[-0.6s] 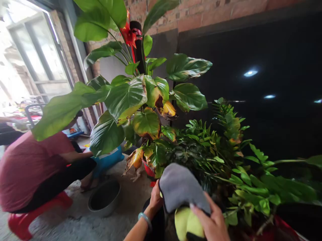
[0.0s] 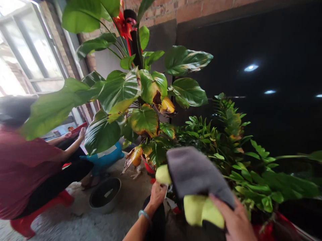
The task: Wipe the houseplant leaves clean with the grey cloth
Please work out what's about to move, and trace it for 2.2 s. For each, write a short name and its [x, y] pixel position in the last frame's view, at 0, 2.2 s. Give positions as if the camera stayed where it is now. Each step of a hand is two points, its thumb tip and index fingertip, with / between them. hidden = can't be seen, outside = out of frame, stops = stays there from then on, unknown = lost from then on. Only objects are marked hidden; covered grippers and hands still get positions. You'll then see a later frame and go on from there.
grey and yellow cleaning cloth: [196, 182] [204, 203]
left hand: [158, 186]/[163, 184] [174, 207]/[173, 195]
right hand: [208, 193]/[209, 186] [206, 218]/[210, 206]

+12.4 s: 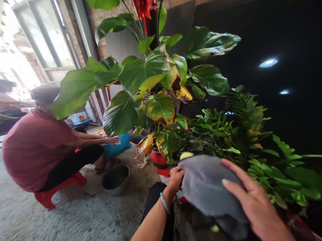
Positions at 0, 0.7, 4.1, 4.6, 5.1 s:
grey and yellow cleaning cloth: [214, 191] [197, 175] [187, 185] [188, 192] [200, 198]
right hand: [221, 179]/[218, 164] [206, 177]/[206, 166] [187, 179]/[186, 181] [189, 188]/[188, 189] [204, 192]/[204, 191]

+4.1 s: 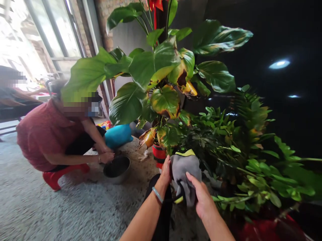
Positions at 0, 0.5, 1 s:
grey and yellow cleaning cloth: [186, 175] [186, 182] [197, 188]
right hand: [186, 170]/[185, 172] [188, 178]/[187, 180] [202, 182]/[201, 182]

